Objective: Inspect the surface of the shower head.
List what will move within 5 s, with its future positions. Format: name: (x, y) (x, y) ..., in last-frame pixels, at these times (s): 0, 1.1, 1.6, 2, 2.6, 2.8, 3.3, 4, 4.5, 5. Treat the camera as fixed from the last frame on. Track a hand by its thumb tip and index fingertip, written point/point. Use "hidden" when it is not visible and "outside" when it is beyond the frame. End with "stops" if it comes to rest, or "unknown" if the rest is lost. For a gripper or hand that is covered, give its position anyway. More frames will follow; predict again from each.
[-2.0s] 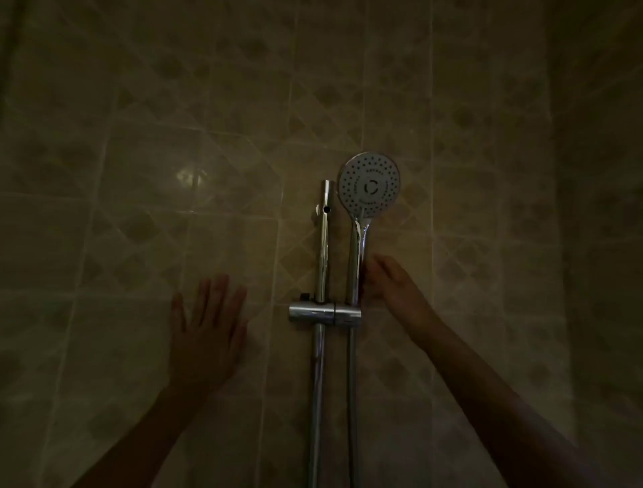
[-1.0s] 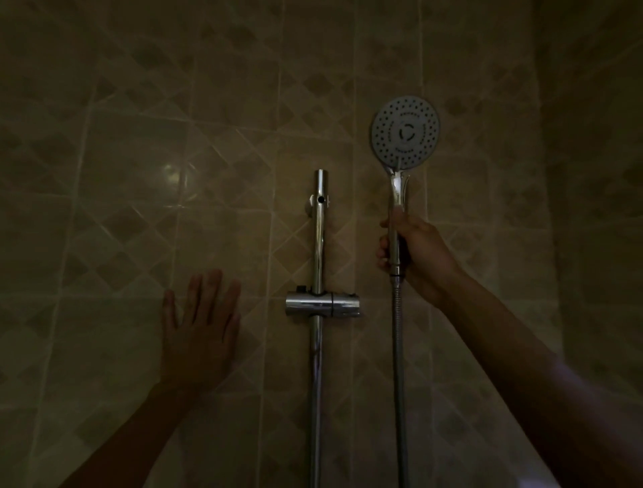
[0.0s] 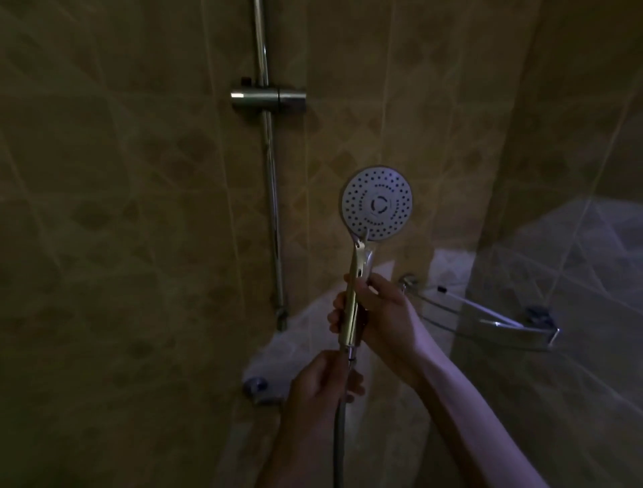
chrome handheld shower head: (367, 241) (365, 308) (353, 303) (347, 307) (377, 318) (369, 319) (354, 319) (373, 328) (363, 334) (366, 334)
flexible metal shower hose: (340, 438) outside outside outside outside outside outside outside outside outside
left hand: (348, 353)/(360, 366) (336, 409)/(353, 421) (341, 406)/(359, 424) (341, 415)/(355, 433) (352, 423)/(363, 434) (355, 424)/(365, 437) (343, 426)/(359, 444) (351, 432)/(365, 441) (360, 442)/(373, 449) (361, 447)/(376, 450)
right hand: (356, 279)/(343, 284) (328, 352)/(339, 352) (352, 349)/(332, 335) (342, 359)/(337, 342) (345, 354)/(347, 343) (350, 358)/(354, 345) (355, 342)/(340, 343) (346, 357)/(342, 342) (361, 364)/(349, 355) (362, 372)/(354, 358)

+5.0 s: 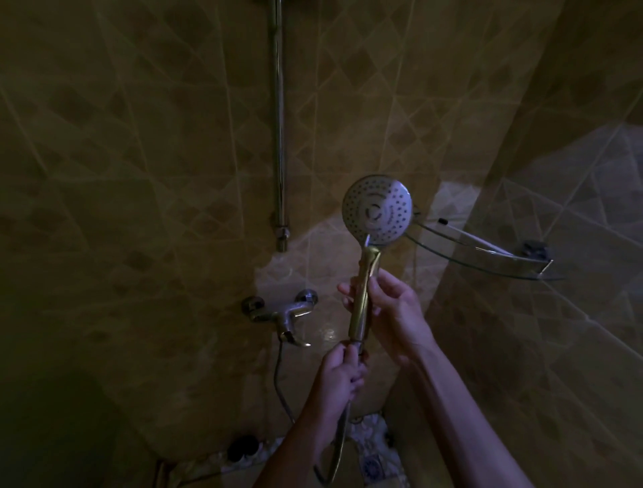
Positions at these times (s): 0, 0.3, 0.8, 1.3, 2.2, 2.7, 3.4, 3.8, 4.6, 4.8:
chrome handheld shower head: (371, 248) (387, 251) (376, 253) (377, 252) (375, 249) (373, 251) (398, 253) (389, 255) (382, 241) (380, 241)
flexible metal shower hose: (338, 451) (334, 448) (341, 446) (339, 435) (279, 389) (280, 394) (281, 385) (284, 382) (345, 432) (347, 431)
right hand: (364, 283)/(356, 271) (376, 269)/(362, 271) (374, 280)/(363, 275) (373, 283)/(363, 273) (365, 281)/(357, 275) (359, 287)/(359, 276) (374, 282)/(370, 281) (379, 288)/(373, 274) (376, 275)/(368, 263) (370, 278)/(366, 267)

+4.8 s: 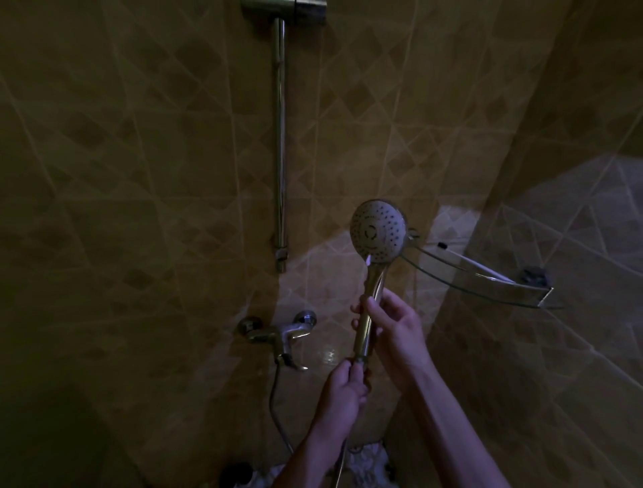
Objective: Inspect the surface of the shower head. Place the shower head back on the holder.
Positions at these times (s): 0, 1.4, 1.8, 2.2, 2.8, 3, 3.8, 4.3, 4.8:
chrome handheld shower head: (377, 266) (379, 278) (370, 269) (373, 250) (399, 143) (404, 95) outside outside outside
flexible metal shower hose: (340, 465) (334, 487) (339, 485) (333, 465) (304, 347) (296, 295) (237, 146) (249, 154) (333, 116)
left hand: (362, 380)/(370, 376) (365, 376)/(375, 381) (365, 381)/(377, 383) (357, 361)/(366, 364) (319, 265)/(329, 272) (308, 220)/(319, 229) (228, 10)/(245, 43) (257, 25)/(261, 56) outside
right hand: (366, 303)/(362, 291) (364, 305)/(359, 300) (375, 301)/(358, 294) (368, 283)/(361, 281) (389, 178)/(378, 173) (393, 135)/(379, 129) outside outside outside

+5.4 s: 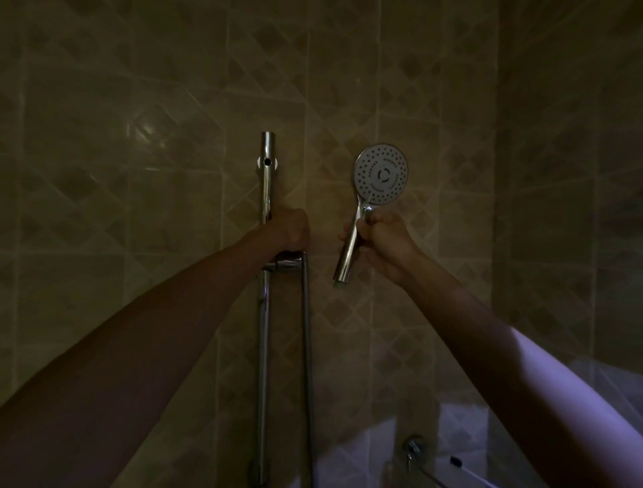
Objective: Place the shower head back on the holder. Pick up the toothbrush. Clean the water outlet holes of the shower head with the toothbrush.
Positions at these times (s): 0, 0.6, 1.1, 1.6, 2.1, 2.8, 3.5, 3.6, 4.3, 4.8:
chrome handheld shower head: (367, 205) (375, 208) (371, 210) (378, 247) (376, 379) outside outside outside outside outside
flexible metal shower hose: (307, 372) (311, 370) (302, 384) (305, 437) outside stops
white toothbrush with dark bristles: (478, 477) (478, 477) (478, 477) (478, 477) (478, 477) (478, 477) (493, 458) (488, 476) outside outside
left hand: (307, 239)/(304, 238) (303, 238)/(303, 238) (299, 249)/(292, 256) (310, 293)/(308, 289) (372, 460)/(376, 475) outside outside outside outside outside
right hand: (356, 227)/(350, 225) (361, 229)/(354, 225) (357, 231)/(351, 227) (364, 264)/(356, 267) (372, 409)/(371, 410) (490, 480)/outside (517, 478)/(511, 464) outside/(503, 478) outside outside

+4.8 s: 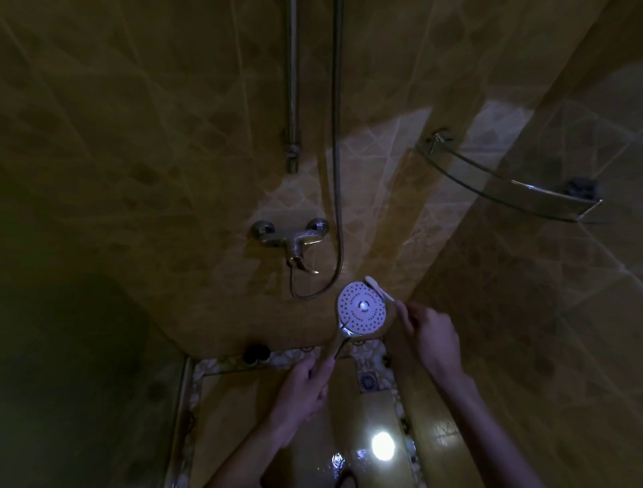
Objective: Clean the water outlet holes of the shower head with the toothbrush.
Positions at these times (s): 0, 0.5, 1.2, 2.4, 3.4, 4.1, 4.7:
white toothbrush with dark bristles: (392, 300) (385, 297) (375, 322) (374, 315) (368, 330) (380, 293) (369, 308)
left hand: (332, 360)/(324, 377) (333, 360)/(326, 375) (334, 364)/(328, 380) (328, 357)/(320, 379) (324, 360)/(318, 377) (322, 353)/(314, 375) (320, 351)/(314, 369)
right hand: (398, 303)/(402, 316) (389, 297)/(393, 300) (379, 320)/(401, 337) (375, 312)/(382, 318) (369, 325)/(383, 330) (384, 291)/(394, 306) (371, 303)/(388, 314)

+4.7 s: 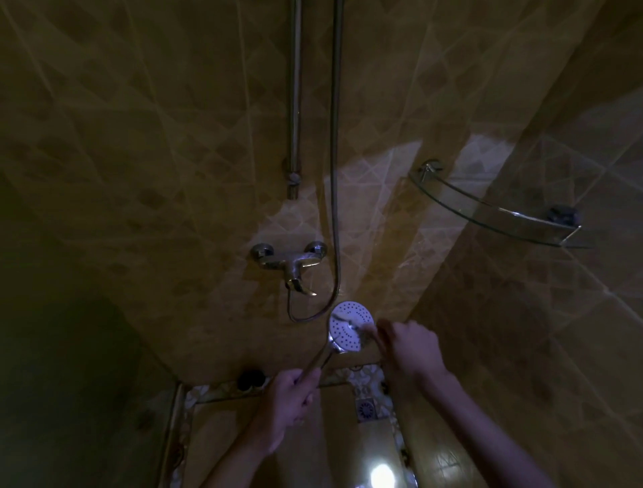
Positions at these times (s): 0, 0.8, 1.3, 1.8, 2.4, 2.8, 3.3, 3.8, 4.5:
chrome handheld shower head: (335, 347) (338, 345) (337, 344) (334, 341) (335, 340) (342, 340) (342, 347) (341, 351) (345, 372)
white toothbrush with dark bristles: (367, 328) (385, 310) (377, 327) (361, 348) (390, 332) (399, 336) (395, 342) (379, 345) (365, 377)
left hand: (319, 372)/(313, 391) (320, 371)/(313, 391) (320, 371)/(317, 387) (318, 368)/(314, 391) (319, 366)/(318, 384) (325, 366)/(325, 385) (324, 373)/(324, 389) (323, 378)/(321, 395) (325, 398)/(325, 409)
right hand: (368, 323)/(385, 335) (388, 312)/(400, 327) (382, 327)/(394, 342) (367, 350)/(381, 362) (392, 337)/(398, 352) (403, 343)/(406, 355) (400, 346)/(396, 363) (384, 352)/(390, 364) (372, 379)/(382, 385)

